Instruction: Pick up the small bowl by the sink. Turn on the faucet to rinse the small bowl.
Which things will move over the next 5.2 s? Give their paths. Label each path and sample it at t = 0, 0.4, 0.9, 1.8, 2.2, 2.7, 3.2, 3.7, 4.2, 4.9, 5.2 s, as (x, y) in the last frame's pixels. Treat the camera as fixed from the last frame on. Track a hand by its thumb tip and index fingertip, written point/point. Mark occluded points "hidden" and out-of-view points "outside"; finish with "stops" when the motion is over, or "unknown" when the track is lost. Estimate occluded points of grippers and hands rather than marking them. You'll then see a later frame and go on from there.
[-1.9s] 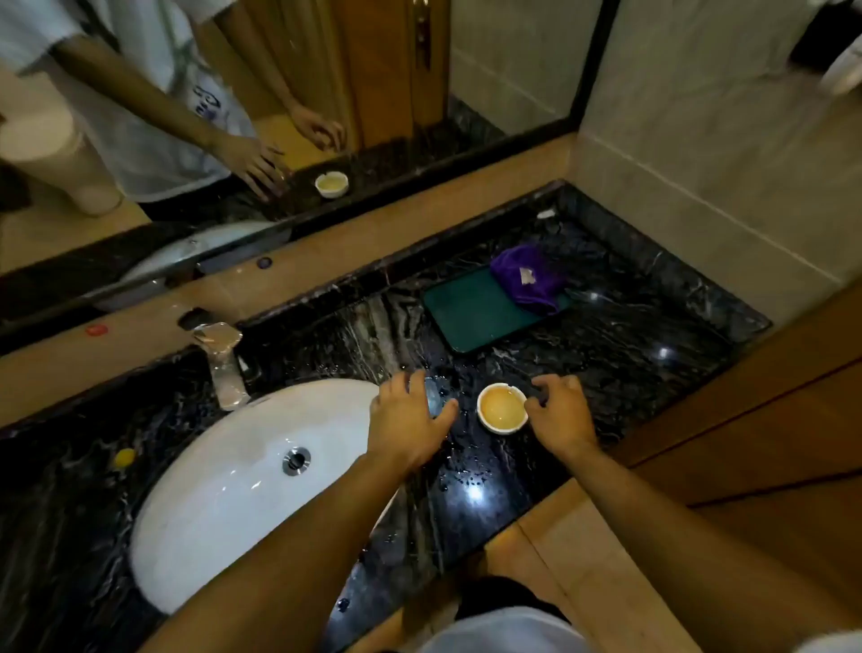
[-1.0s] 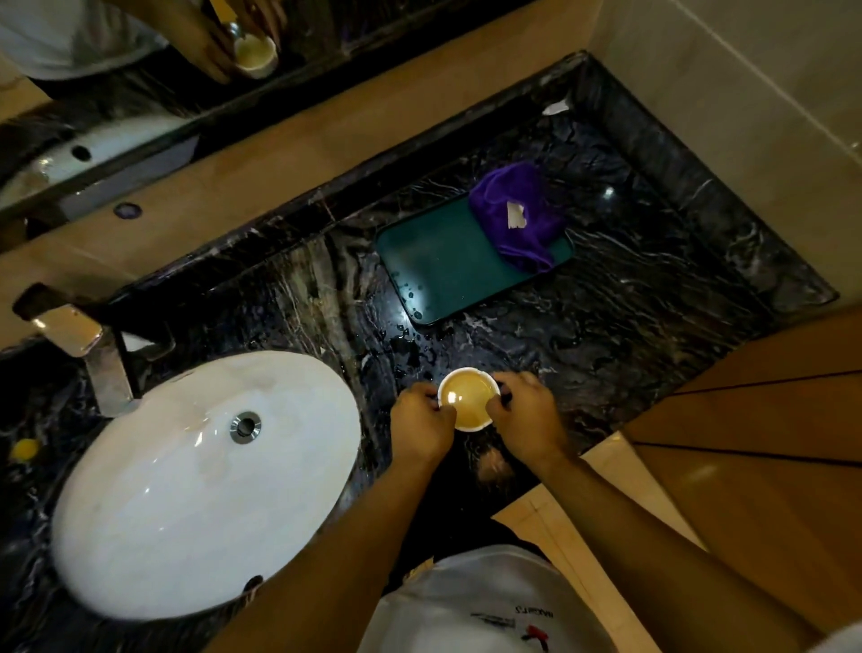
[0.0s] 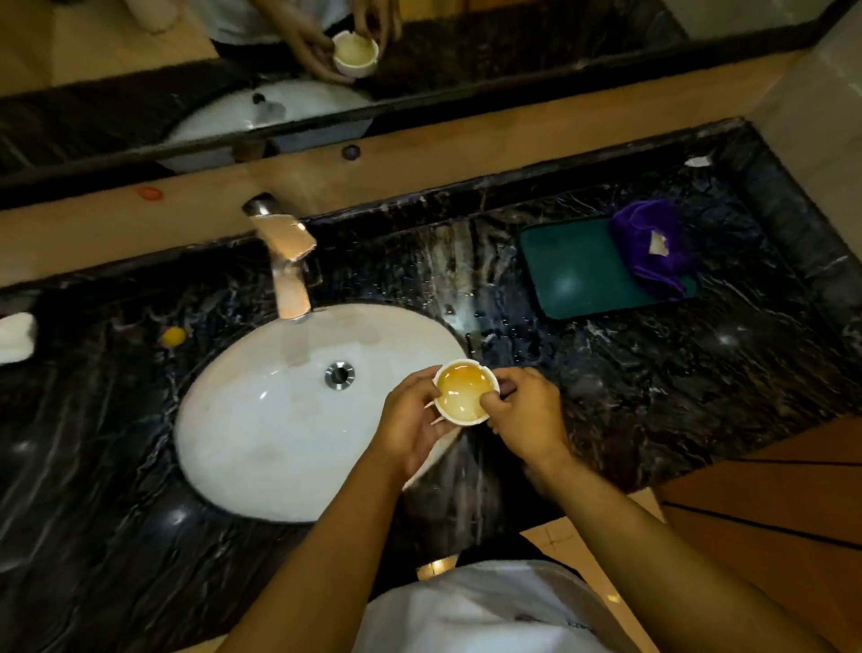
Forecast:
small white bowl: (465, 392) (346, 400) (294, 385) (302, 341) (300, 342) (303, 341) (302, 337) (303, 337) (301, 345) (298, 343) (310, 353)
chrome faucet handle: (284, 236) (284, 236) (275, 227) (267, 216) (266, 216) (278, 214) (302, 235) stops
left hand: (436, 396)/(447, 376) (322, 382)/(338, 373) (270, 372)/(291, 364) (283, 327)/(300, 321) (281, 328)/(297, 321) (288, 335)/(294, 322) (305, 348)/(295, 319) (298, 332)/(296, 312) (302, 334)/(296, 318) (299, 341)/(291, 330) (297, 342)/(306, 329)
right hand: (483, 399)/(480, 383) (370, 400)/(370, 383) (268, 240)/(282, 195) (257, 223)/(260, 185) (254, 223)/(258, 187) (248, 212)/(262, 197) (309, 347)/(311, 328) (326, 338)/(315, 334) (323, 345)/(313, 343) (320, 335)/(316, 327) (320, 334)/(333, 331)

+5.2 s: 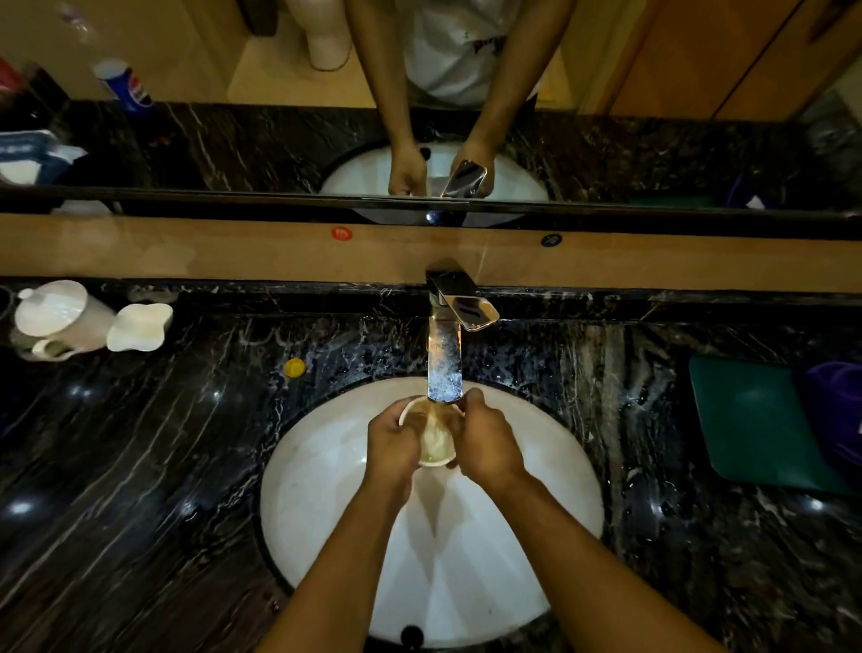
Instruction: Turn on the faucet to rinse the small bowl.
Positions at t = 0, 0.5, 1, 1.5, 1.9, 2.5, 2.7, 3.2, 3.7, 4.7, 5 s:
right hand: (448, 415)/(460, 413) (448, 428)/(444, 407) (443, 416)/(442, 410) (449, 406)/(461, 412) (447, 420)/(448, 407) (447, 408)/(458, 418) (450, 415)/(447, 410) (450, 411)/(462, 426) (449, 424)/(444, 420) (442, 432)/(451, 413) (449, 408)/(451, 420)

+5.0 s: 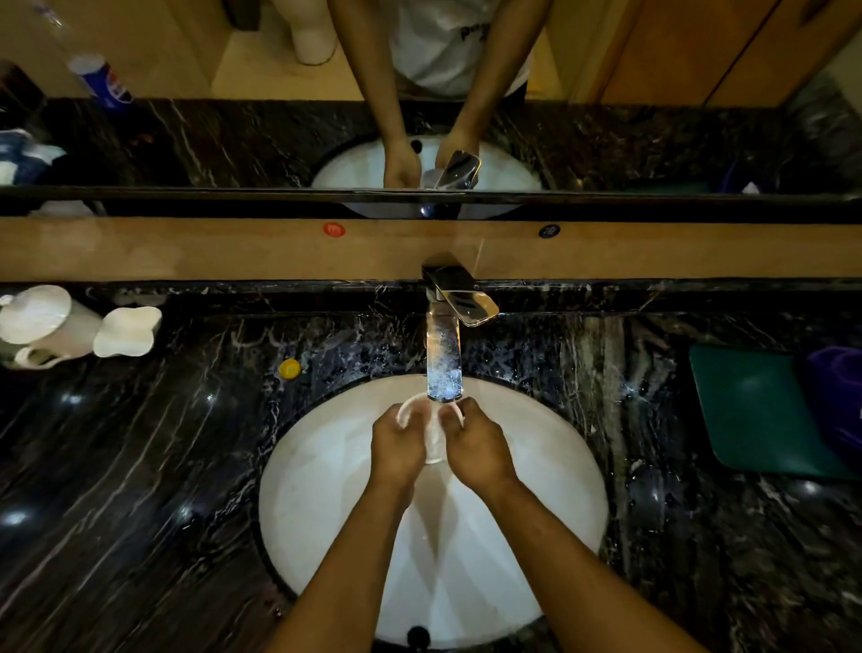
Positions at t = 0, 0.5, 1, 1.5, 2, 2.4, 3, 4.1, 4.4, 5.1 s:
left hand: (422, 412)/(433, 407) (416, 403)/(416, 389) (419, 406)/(422, 399) (411, 414)/(422, 403) (404, 406)/(411, 397) (417, 409)/(424, 408) (431, 403)/(437, 398) (430, 414)/(430, 401) (427, 429)/(430, 397) (402, 421)/(409, 415)
right hand: (449, 405)/(452, 417) (435, 426)/(438, 410) (445, 411)/(450, 401) (434, 409)/(447, 428) (446, 420)/(445, 429) (447, 423)/(449, 406) (439, 424)/(454, 397) (456, 400)/(456, 409) (456, 422)/(455, 406) (443, 435)/(440, 419)

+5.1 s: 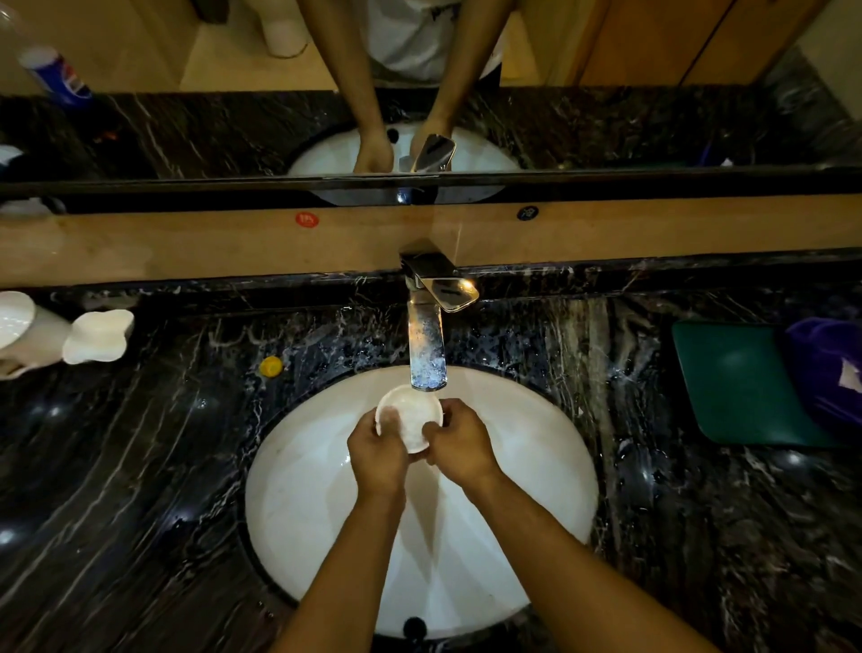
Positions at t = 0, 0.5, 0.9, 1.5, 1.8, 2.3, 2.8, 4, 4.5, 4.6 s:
small white bowl: (409, 419) (410, 425) (415, 435) (408, 427) (420, 411) (422, 403) (418, 406) (417, 427) (440, 454) (446, 462)
left hand: (388, 413)/(396, 407) (403, 409)/(404, 394) (403, 416)/(419, 406) (401, 404)/(405, 401) (404, 415)/(413, 408) (413, 427)/(420, 404) (415, 436)/(424, 410) (423, 433)/(435, 415) (434, 447)/(427, 431) (437, 448)/(434, 433)
right hand: (430, 425)/(427, 410) (426, 403)/(430, 404) (421, 406)/(439, 428) (429, 422)/(419, 418) (440, 407)/(439, 405) (434, 417)/(445, 398) (427, 419)/(441, 398) (427, 390)/(418, 393) (462, 467)/(459, 443) (466, 466)/(460, 447)

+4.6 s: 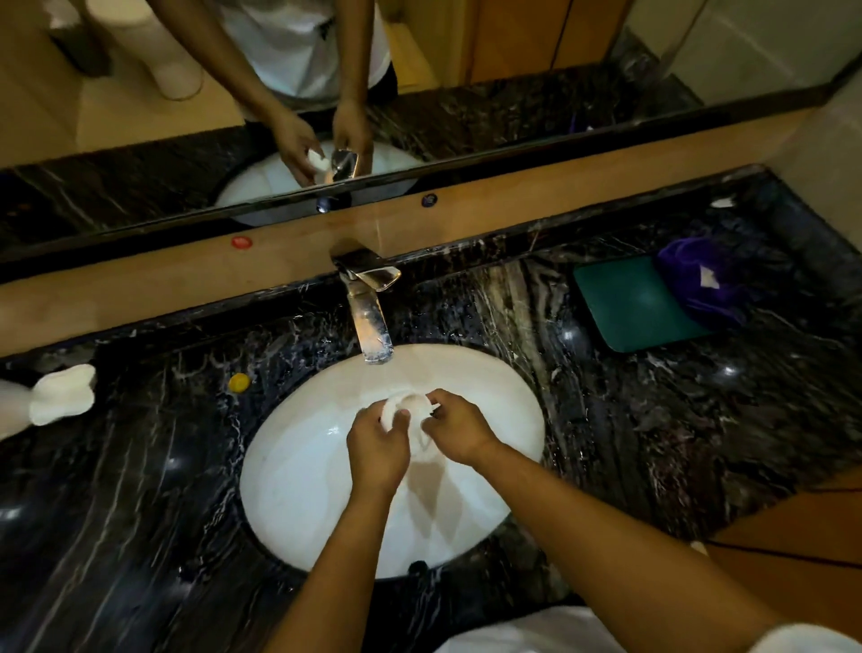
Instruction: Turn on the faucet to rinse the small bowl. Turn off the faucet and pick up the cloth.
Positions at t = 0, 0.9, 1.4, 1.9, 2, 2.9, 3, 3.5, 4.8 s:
small white bowl: (411, 421) (397, 406) (385, 385) (379, 376) (370, 379) (382, 398) (380, 409) hidden (619, 317)
purple cloth: (702, 280) (702, 280) (702, 280) (702, 280) (702, 280) (702, 280) (702, 280) (702, 280) (690, 264)
left hand: (400, 411)/(396, 400) (390, 408)/(386, 398) (393, 379)/(402, 376) (361, 384)/(366, 368) (346, 395)/(354, 376) (383, 411)/(375, 394) (378, 419)/(368, 399) (365, 441)/(382, 399) (625, 317)/(611, 310)
right hand: (428, 421)/(421, 408) (411, 384)/(414, 395) (394, 400)/(393, 379) (383, 381)/(378, 374) (374, 376)/(370, 376) (392, 266)/(391, 303) (396, 275)/(394, 310) (414, 426)/(406, 384) (681, 301)/(694, 263)

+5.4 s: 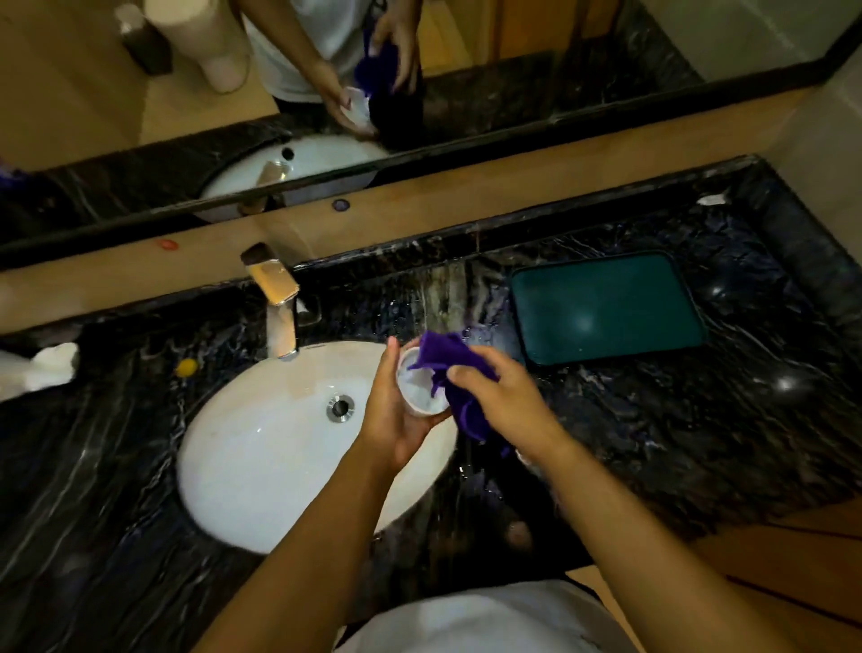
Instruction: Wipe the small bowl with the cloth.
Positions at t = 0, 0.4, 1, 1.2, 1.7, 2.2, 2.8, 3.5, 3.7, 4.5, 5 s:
small white bowl: (420, 382) (334, 467) (285, 467) (294, 454) (299, 461) (337, 433) (310, 424) (322, 396) (318, 402) (325, 395) (325, 404)
purple cloth: (459, 378) (278, 497) (197, 598) (265, 522) (268, 593) (350, 463) (312, 474) (312, 447) (291, 448) (316, 483) (310, 455)
left hand: (404, 343)/(439, 348) (315, 401)/(353, 405) (285, 433)/(320, 444) (296, 417)/(332, 427) (319, 424)/(345, 445) (328, 424)/(336, 404) (294, 407)/(317, 410) (307, 393)/(334, 438) (292, 379)/(319, 430) (301, 388)/(342, 435) (298, 376)/(326, 424)
right hand: (451, 374)/(449, 363) (325, 447)/(315, 451) (300, 536)/(320, 530) (320, 504)/(327, 474) (344, 530)/(303, 521) (372, 392)/(359, 391) (330, 431)/(335, 411) (344, 409)/(347, 386) (330, 404)/(338, 373) (335, 424)/(355, 385) (339, 407)/(345, 376)

